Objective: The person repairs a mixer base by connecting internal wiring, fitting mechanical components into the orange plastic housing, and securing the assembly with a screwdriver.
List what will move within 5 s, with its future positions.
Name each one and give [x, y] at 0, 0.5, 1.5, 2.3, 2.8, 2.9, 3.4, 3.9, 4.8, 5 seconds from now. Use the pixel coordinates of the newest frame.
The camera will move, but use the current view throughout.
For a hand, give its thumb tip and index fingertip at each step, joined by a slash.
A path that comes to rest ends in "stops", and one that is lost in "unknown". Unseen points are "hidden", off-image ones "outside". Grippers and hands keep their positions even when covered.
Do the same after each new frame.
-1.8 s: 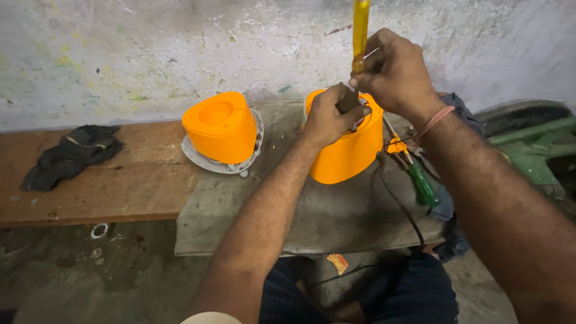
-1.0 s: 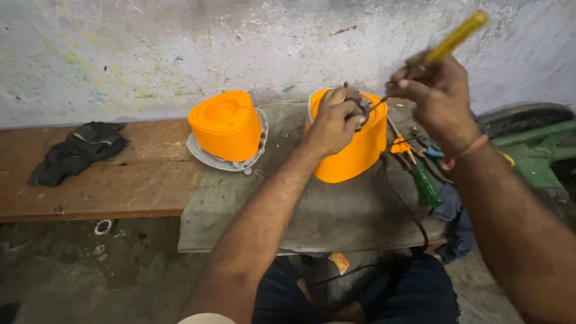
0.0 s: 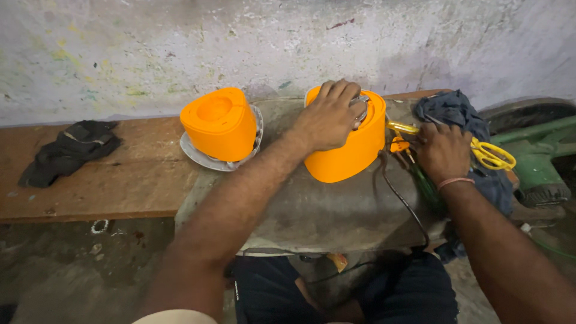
yellow-handled screwdriver: [412, 131] [413, 133] [413, 133] [413, 133] [413, 133] [413, 133] [413, 133] [413, 133] [413, 130] [430, 107]
left hand: [356, 124]/[360, 108] [368, 111]/[359, 107] [290, 148]/[288, 132] [317, 106]/[326, 91] [316, 104]/[320, 92] [317, 103]/[322, 91] [312, 102]/[322, 88] [313, 103]/[326, 86] [320, 115]/[312, 98] [320, 118]/[309, 101]
right hand: [420, 142]/[423, 134] [419, 142]/[423, 135] [417, 145]/[424, 138] [419, 142]/[423, 138] [421, 143]/[424, 138] [419, 144]/[423, 137] [421, 144]/[423, 138] [424, 143]/[425, 140] [416, 141]/[424, 138] [432, 119]/[433, 118]

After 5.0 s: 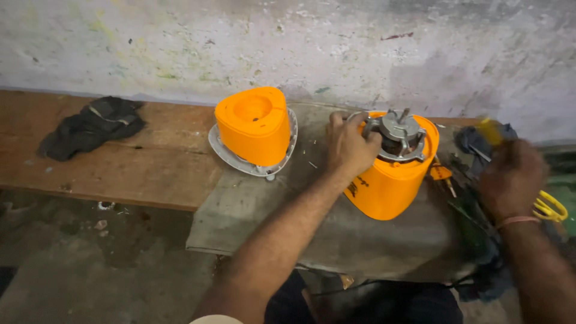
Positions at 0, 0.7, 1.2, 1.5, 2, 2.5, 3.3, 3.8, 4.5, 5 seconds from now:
yellow-handled screwdriver: [497, 141] [413, 40] [399, 42] [397, 44] [398, 48] [401, 39] [392, 37] [393, 36] [393, 36] [388, 34]
orange mixer base with exposed motor: [390, 167] [382, 161] stops
left hand: [374, 135]/[364, 113] [380, 99]/[388, 93] [374, 99]/[381, 94] [375, 100]/[382, 93] [379, 102]/[382, 101] [378, 97]/[383, 93] [378, 98]/[379, 97] [377, 95]/[378, 94] [377, 98]/[376, 96] [379, 98]/[375, 98]
right hand: [496, 155]/[498, 154] [390, 59]/[399, 44] [380, 67]/[387, 53] [379, 72]/[380, 59] outside outside outside outside [409, 0]/[403, 8] outside

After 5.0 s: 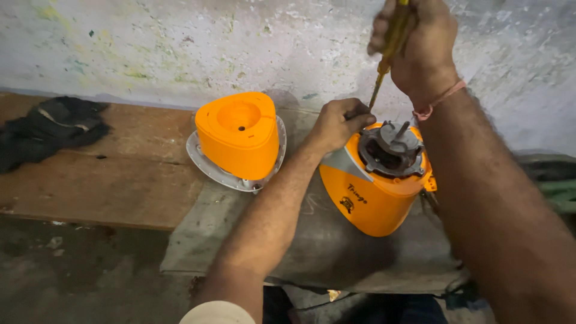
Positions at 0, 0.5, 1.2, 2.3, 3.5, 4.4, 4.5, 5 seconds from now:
yellow-handled screwdriver: [388, 58] [389, 61] [383, 63] [388, 62] [401, 64] [397, 58] stops
left hand: [371, 119]/[366, 118] [370, 122]/[364, 120] [369, 120]/[367, 119] [366, 120]/[366, 119] [372, 123]/[363, 119] [369, 124]/[365, 123] [367, 120]/[367, 122] [353, 130]/[365, 126]
right hand: outside/[399, 12] outside/[404, 8] [399, 10]/[388, 43] outside/[401, 10] outside/[420, 3] [379, 34]/[401, 20] [384, 38]/[393, 24] [401, 43]/[397, 32]

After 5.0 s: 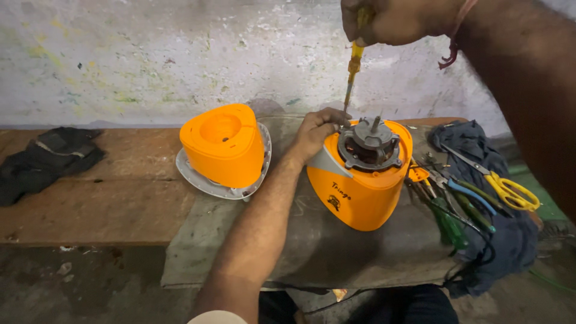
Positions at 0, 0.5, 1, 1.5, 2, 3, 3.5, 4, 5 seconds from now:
right hand: [355, 43]/[351, 33] [348, 43]/[347, 33] [346, 40]/[352, 21] [345, 39]/[355, 22] [345, 35]/[355, 16] [349, 29]/[363, 14] [343, 32]/[357, 16] [342, 27]/[352, 11] [346, 24]/[359, 7]

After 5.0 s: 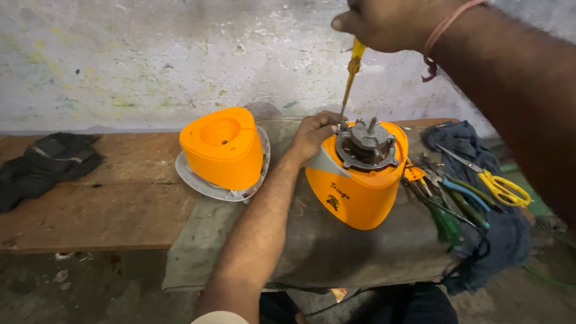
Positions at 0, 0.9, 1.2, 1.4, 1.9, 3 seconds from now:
yellow-handled screwdriver: [356, 57] [415, 157] stops
left hand: [335, 129]/[344, 124] [340, 130]/[343, 121] [341, 131]/[344, 126] [346, 132]/[346, 128] [340, 135]/[348, 127] [346, 133]/[351, 127]
right hand: [339, 30]/[350, 14] [424, 160]/[420, 155] [422, 163]/[418, 158] stops

